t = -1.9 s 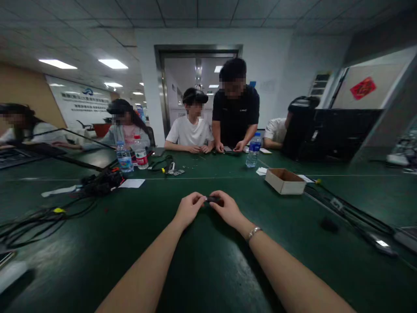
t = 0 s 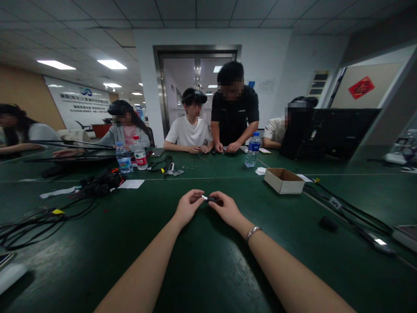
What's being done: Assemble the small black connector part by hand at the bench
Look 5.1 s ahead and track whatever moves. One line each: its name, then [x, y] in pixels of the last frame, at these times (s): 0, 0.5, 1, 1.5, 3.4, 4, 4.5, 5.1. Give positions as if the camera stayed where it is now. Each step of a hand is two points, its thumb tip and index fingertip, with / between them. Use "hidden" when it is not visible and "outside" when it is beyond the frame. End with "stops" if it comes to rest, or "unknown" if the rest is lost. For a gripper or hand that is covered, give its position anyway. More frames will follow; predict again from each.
small black connector with metal tip: [212, 199] [210, 200] [210, 199] [211, 204] hidden hidden [30, 252] [30, 252]
small black connector housing: [328, 224] [328, 224] [328, 224] [328, 224] [328, 224] [328, 224] [318, 221] [222, 195]
left hand: [203, 199]/[204, 194] [204, 199]/[204, 190] [204, 197]/[203, 198] [204, 194]/[199, 203] unknown
right hand: [210, 203]/[209, 198] [211, 199]/[207, 201] [210, 202]/[207, 199] [207, 209]/[208, 203] [351, 237]/[344, 224] [336, 228]/[326, 215] [321, 223]/[313, 213] [220, 197]/[221, 193]

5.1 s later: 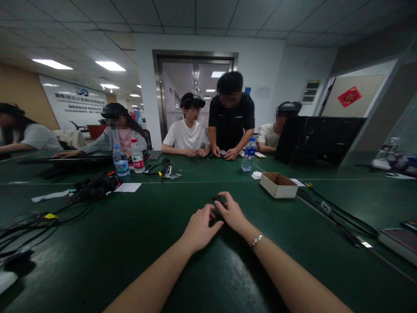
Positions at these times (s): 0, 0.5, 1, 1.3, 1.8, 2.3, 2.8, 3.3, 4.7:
small black connector housing: [220, 200] [217, 196] [213, 199] [212, 203] stops
small silver metal plug insert: hidden [214, 214] [200, 201] [194, 198] [198, 202] stops
left hand: [218, 221]/[216, 211] [218, 217]/[219, 214] [202, 201]/[200, 197] [198, 199]/[197, 196] [200, 204]/[200, 198] [201, 204]/[201, 200] stops
right hand: [217, 201]/[218, 197] [214, 194]/[217, 195] [211, 201]/[213, 192] [208, 206]/[210, 203] [208, 205]/[208, 197] [207, 207]/[207, 199] stops

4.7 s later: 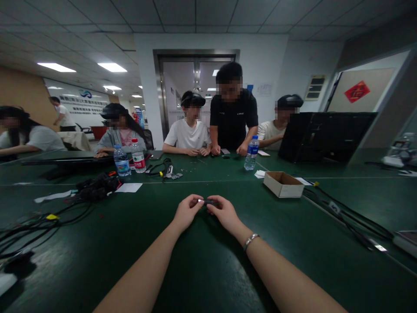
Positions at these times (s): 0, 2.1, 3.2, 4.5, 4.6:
left hand: [204, 202]/[203, 200] outside/[160, 271] [204, 201]/[204, 203] [202, 197]/[201, 203] [203, 198]/[201, 202]

